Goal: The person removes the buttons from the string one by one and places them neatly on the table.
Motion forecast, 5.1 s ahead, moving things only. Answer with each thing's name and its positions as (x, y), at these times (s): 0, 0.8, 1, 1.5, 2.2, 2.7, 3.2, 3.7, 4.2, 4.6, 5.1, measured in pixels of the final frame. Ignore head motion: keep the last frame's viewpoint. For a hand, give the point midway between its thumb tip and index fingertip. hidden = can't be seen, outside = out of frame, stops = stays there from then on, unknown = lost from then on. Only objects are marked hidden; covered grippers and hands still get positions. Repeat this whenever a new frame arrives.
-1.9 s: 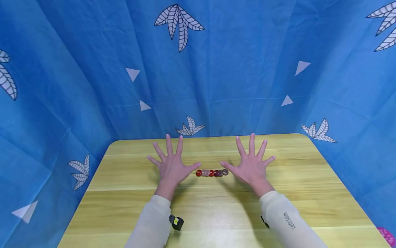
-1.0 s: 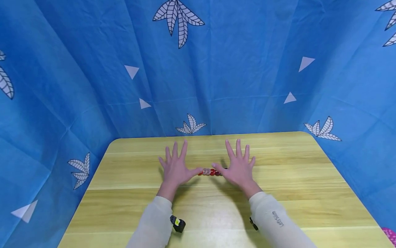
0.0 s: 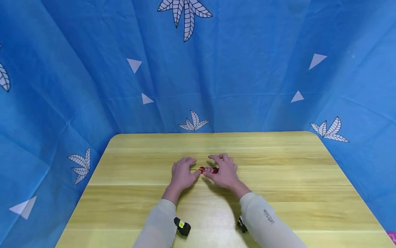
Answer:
left hand: (200, 165) (201, 169) (202, 170) (201, 169) (199, 168) (203, 170) (206, 171) (205, 171) (206, 170) (208, 170) (204, 170)
right hand: (207, 163) (206, 172) (208, 172) (206, 172) (207, 171) (207, 172) (207, 172) (208, 171) (211, 168) stops

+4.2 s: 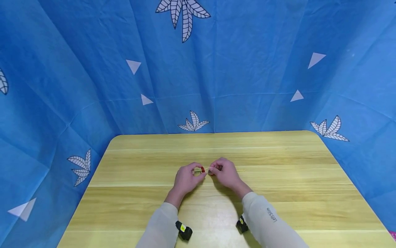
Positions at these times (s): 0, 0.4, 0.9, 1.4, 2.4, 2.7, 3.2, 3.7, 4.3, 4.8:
red button: (203, 169) (204, 170) (201, 170) (197, 169) (188, 168) (183, 168) (176, 169) (173, 171) stops
left hand: (206, 170) (208, 171) (204, 171) (200, 170) (191, 169) (187, 169) (179, 170) (176, 172) stops

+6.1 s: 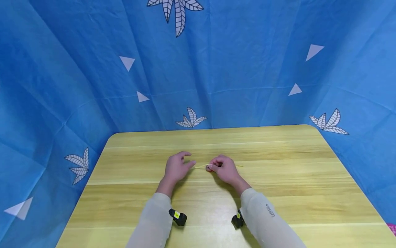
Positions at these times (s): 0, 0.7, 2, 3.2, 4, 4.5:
left hand: (195, 157) (205, 161) (205, 163) (201, 161) (198, 167) (201, 167)

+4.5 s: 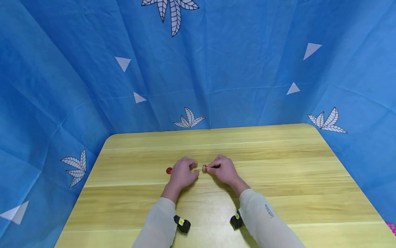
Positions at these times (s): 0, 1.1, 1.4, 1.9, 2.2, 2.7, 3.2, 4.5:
pale pink button: (204, 169) (203, 167) (204, 168) (203, 168) (203, 168) (200, 168) (197, 168) (185, 166)
left hand: (200, 168) (202, 165) (203, 165) (207, 168) (207, 169) (204, 168) (200, 168) (187, 167)

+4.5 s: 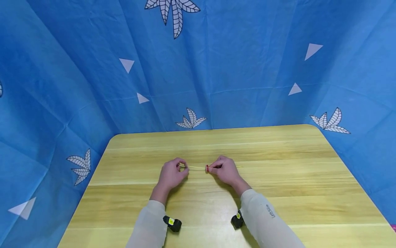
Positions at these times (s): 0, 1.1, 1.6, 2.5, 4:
pale pink button: (187, 166) (174, 166) (167, 167) (162, 170) (162, 171)
left hand: (189, 167) (177, 167) (169, 168) (165, 170) (166, 169)

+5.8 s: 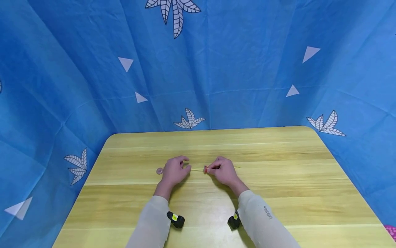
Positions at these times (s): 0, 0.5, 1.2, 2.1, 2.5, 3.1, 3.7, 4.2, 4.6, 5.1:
pale pink button: (204, 169) (204, 170) (204, 169) (203, 169) (204, 168) (202, 168) (198, 168) (194, 167) (191, 167) (187, 167)
left hand: (192, 162) (197, 165) (202, 168) (203, 168) (207, 168) (205, 169) (200, 169) (196, 169) (193, 168) (189, 168)

